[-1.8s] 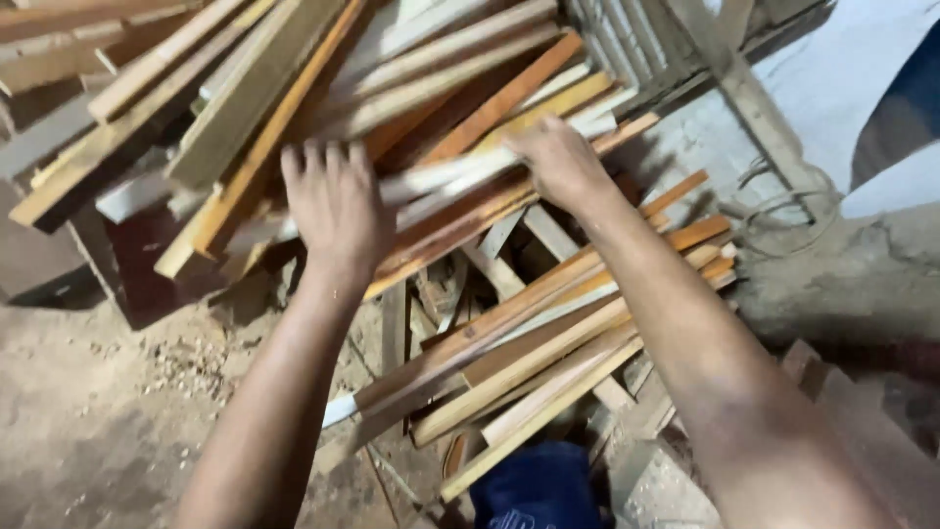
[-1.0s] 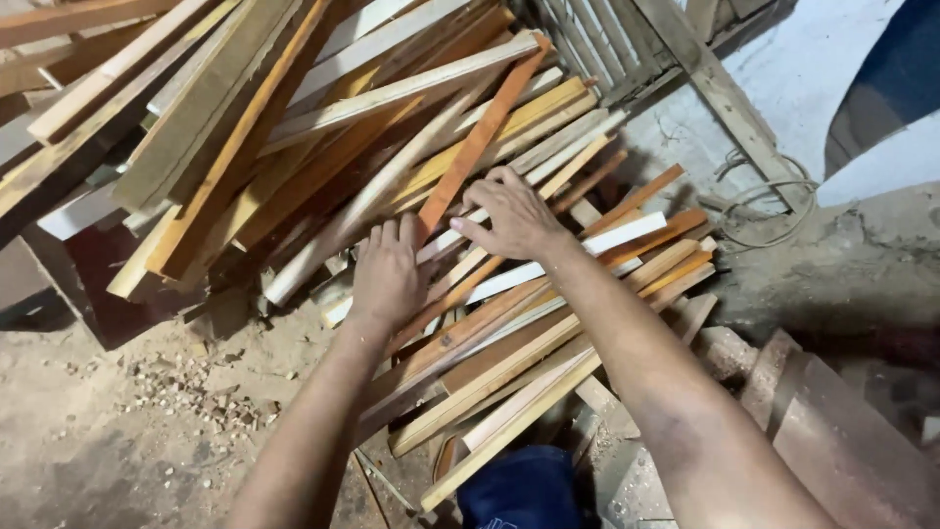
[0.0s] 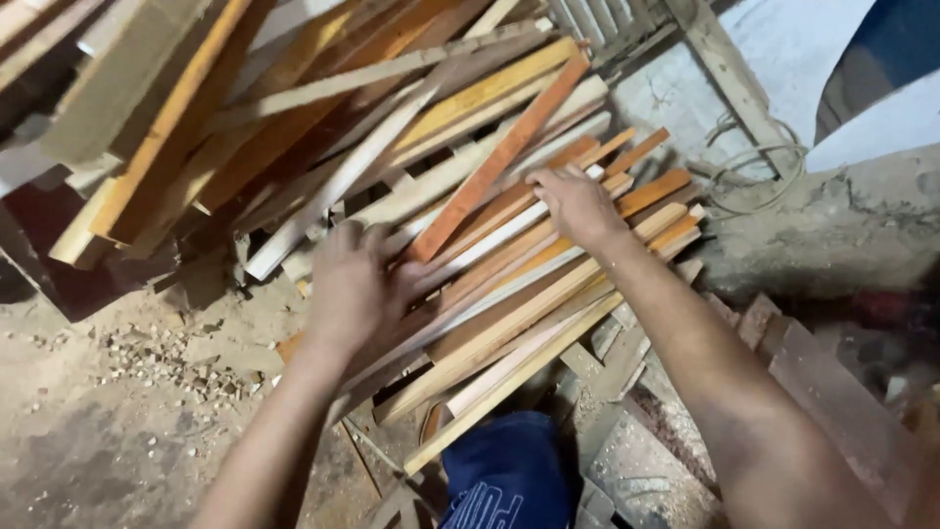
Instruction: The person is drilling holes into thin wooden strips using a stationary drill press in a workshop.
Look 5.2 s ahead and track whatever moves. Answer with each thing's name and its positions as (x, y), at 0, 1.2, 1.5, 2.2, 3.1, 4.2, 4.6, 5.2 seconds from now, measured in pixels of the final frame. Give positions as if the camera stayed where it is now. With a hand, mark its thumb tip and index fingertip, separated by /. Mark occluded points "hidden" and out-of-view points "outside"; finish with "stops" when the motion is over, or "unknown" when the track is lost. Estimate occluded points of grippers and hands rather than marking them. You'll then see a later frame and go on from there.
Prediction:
orange wooden strip: (458, 210) (458, 212) (459, 193) (526, 302) outside outside outside outside
bunch of mixed wooden strips: (477, 235) (469, 240) (491, 219) (474, 201) stops
left hand: (420, 276)/(388, 237) (290, 366)/(306, 371) (320, 333)/(298, 341) (437, 326)/(437, 313) (737, 412)/(772, 398) (812, 482)/(830, 469) (821, 487)/(838, 480) (802, 478)/(822, 462)
right hand: (538, 193)/(527, 182) (430, 304)/(430, 245) (421, 313)/(420, 262) (530, 322)/(530, 262) (890, 520)/(916, 497) (852, 520)/(881, 509) (847, 521)/(872, 510) (842, 510)/(870, 502)

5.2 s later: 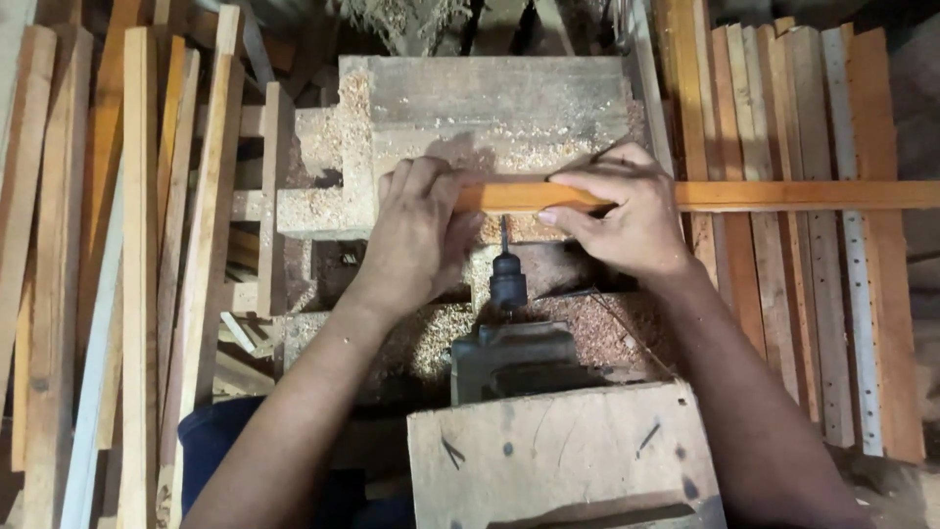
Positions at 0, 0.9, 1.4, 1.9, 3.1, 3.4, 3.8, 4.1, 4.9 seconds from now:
orange wooden strip: (696, 195) (654, 189) (658, 198) (636, 197) (559, 198) (557, 200) (551, 196) (532, 198) (512, 188)
left hand: (474, 222)/(475, 190) (439, 231)/(435, 196) (447, 226)/(443, 201) (419, 263)/(424, 198) (467, 222)/(452, 189) (467, 223)/(455, 191) (465, 231)/(450, 189) (462, 231)/(449, 189) (430, 229)/(434, 188)
right hand: (546, 211)/(555, 182) (571, 214)/(580, 177) (571, 217)/(583, 187) (571, 216)/(581, 179) (572, 216)/(587, 184) (572, 216)/(586, 184) (571, 216)/(587, 182) (564, 215)/(577, 179) (569, 209)/(584, 173)

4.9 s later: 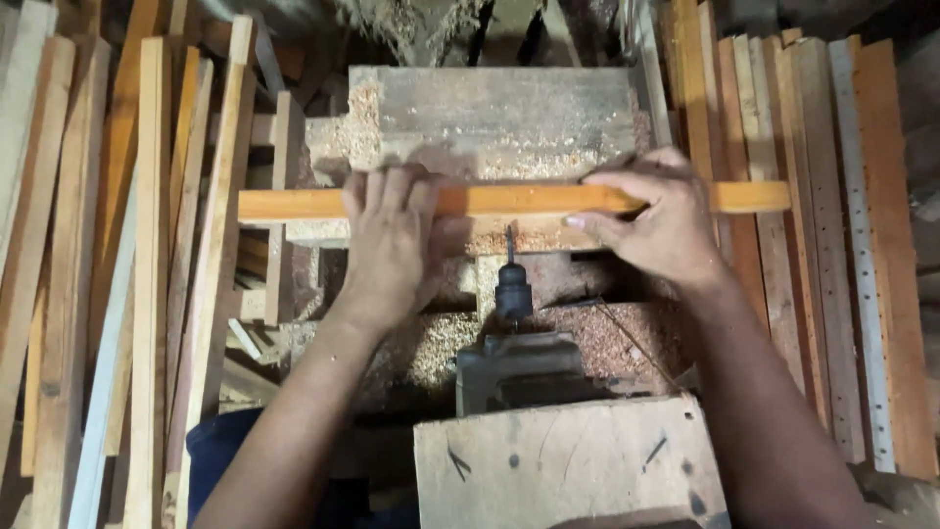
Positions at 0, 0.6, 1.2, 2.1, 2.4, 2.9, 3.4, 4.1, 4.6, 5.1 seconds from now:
orange wooden strip: (515, 200) (503, 218) (476, 210) (450, 212) (447, 219) (425, 210) (420, 220) (288, 209) (293, 214) (295, 221)
left hand: (434, 240)/(438, 200) (462, 245)/(452, 207) (462, 235)/(449, 201) (470, 236)/(455, 201) (467, 245)/(452, 212) (468, 233)/(457, 197) (461, 238)/(452, 208) (453, 234)/(446, 202) (472, 235)/(460, 199) (471, 237)/(461, 208)
right hand: (572, 220)/(588, 185) (560, 234)/(574, 199) (559, 227)/(573, 194) (560, 225)/(571, 193) (554, 230)/(567, 197) (558, 225)/(574, 192) (554, 230)/(569, 198) (563, 223)/(568, 187) (551, 223)/(553, 191) (550, 230)/(554, 197)

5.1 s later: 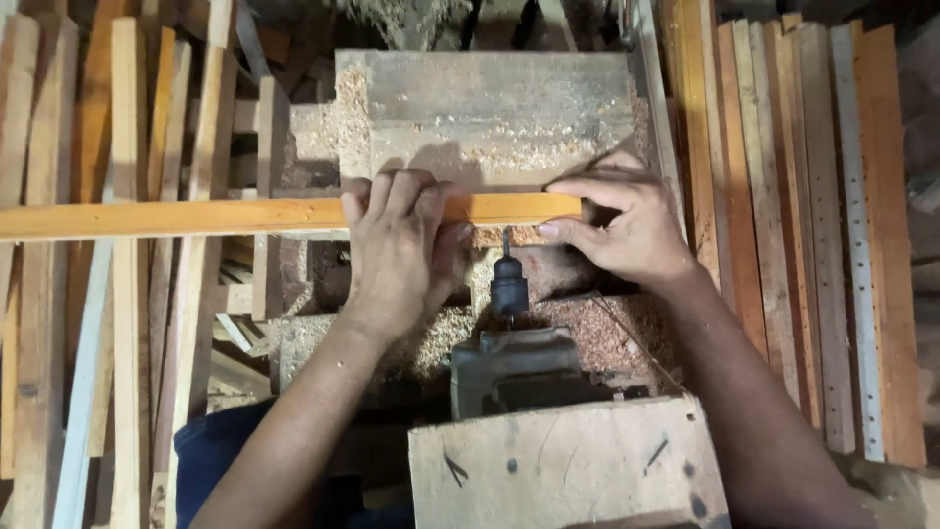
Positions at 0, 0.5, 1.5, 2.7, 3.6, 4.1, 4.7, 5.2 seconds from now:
orange wooden strip: (279, 215) (251, 206) (228, 212) (297, 199) outside (872, 218) (799, 229) (799, 229)
pale peach wooden strip: (128, 267) (128, 267) (128, 267) (128, 267) (128, 267) (128, 267) (128, 267) (142, 305)
left hand: (464, 231)/(454, 200) (463, 227)/(452, 191) (465, 226)/(460, 190) (376, 215)/(377, 178) outside (905, 379)/(843, 334) (129, 274)/(125, 270) (168, 377)/(96, 398)
right hand: (546, 223)/(551, 189) (537, 216)/(537, 181) (522, 216)/(521, 182) (591, 207)/(602, 145) (851, 383)/(896, 362) (814, 347)/(831, 318) (461, 266)/(423, 206) (127, 348)/(88, 318)

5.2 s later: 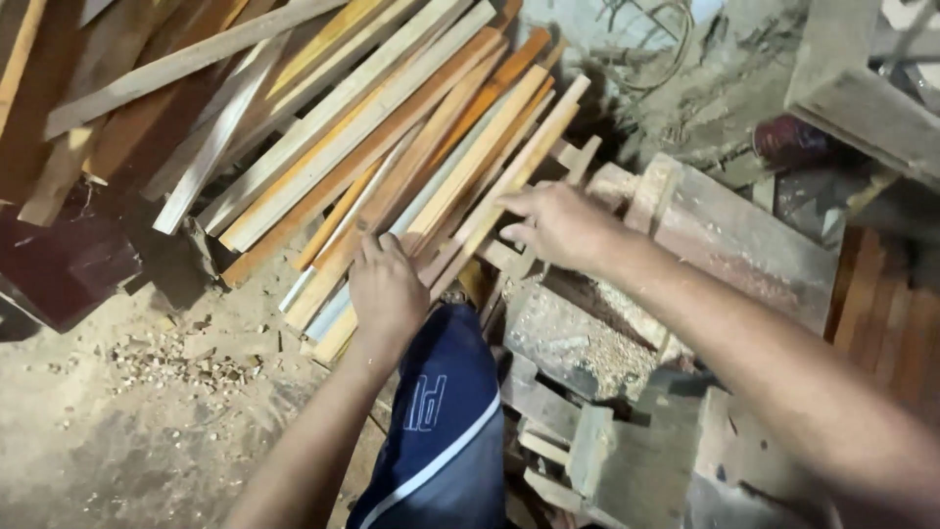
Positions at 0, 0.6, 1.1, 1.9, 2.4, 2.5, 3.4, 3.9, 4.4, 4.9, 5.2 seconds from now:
pale peach wooden strip: (432, 215) (617, 222) (807, 305) (884, 380) (878, 383) (881, 382) (851, 375) (834, 365) (826, 360) (818, 359) (814, 355)
left hand: (436, 269)/(388, 253) (455, 227)/(445, 199) (633, 246)/(650, 232) (714, 302)/(731, 291) (723, 303)/(733, 294) (725, 302)/(733, 293) (706, 301)/(719, 286) (687, 295)/(698, 277) (713, 297)/(719, 281) (699, 299)/(704, 286) (694, 295)/(705, 277)
right hand: (505, 239)/(488, 209) (574, 241)/(563, 213) (775, 312)/(783, 286) (763, 331)/(786, 314) (759, 335)/(780, 321) (760, 334)/(782, 319) (750, 328)/(777, 306) (758, 333)/(783, 318) (753, 324)/(775, 310) (746, 325)/(765, 311) (753, 325)/(777, 306)

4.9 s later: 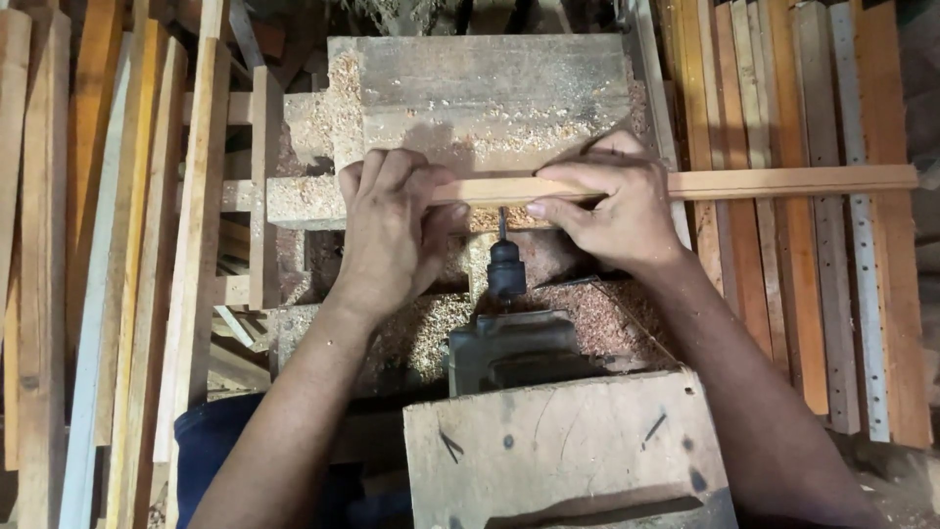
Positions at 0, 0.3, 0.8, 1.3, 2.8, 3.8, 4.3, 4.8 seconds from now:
pale peach wooden strip: (642, 187) (634, 185) (614, 182) (611, 178) (570, 191) (532, 178) (521, 196) (495, 186)
left hand: (456, 212)/(449, 194) (450, 209)/(443, 183) (430, 214)/(416, 191) (475, 200)/(466, 168) (432, 218)/(421, 192) (441, 203)/(429, 175) (432, 222)/(420, 195) (458, 208)/(443, 177)
right hand: (534, 204)/(542, 175) (541, 199)/(548, 162) (556, 202)/(569, 172) (542, 193)/(553, 163) (556, 210)/(573, 176) (558, 205)/(569, 163) (555, 215)/(571, 180) (534, 203)/(546, 170)

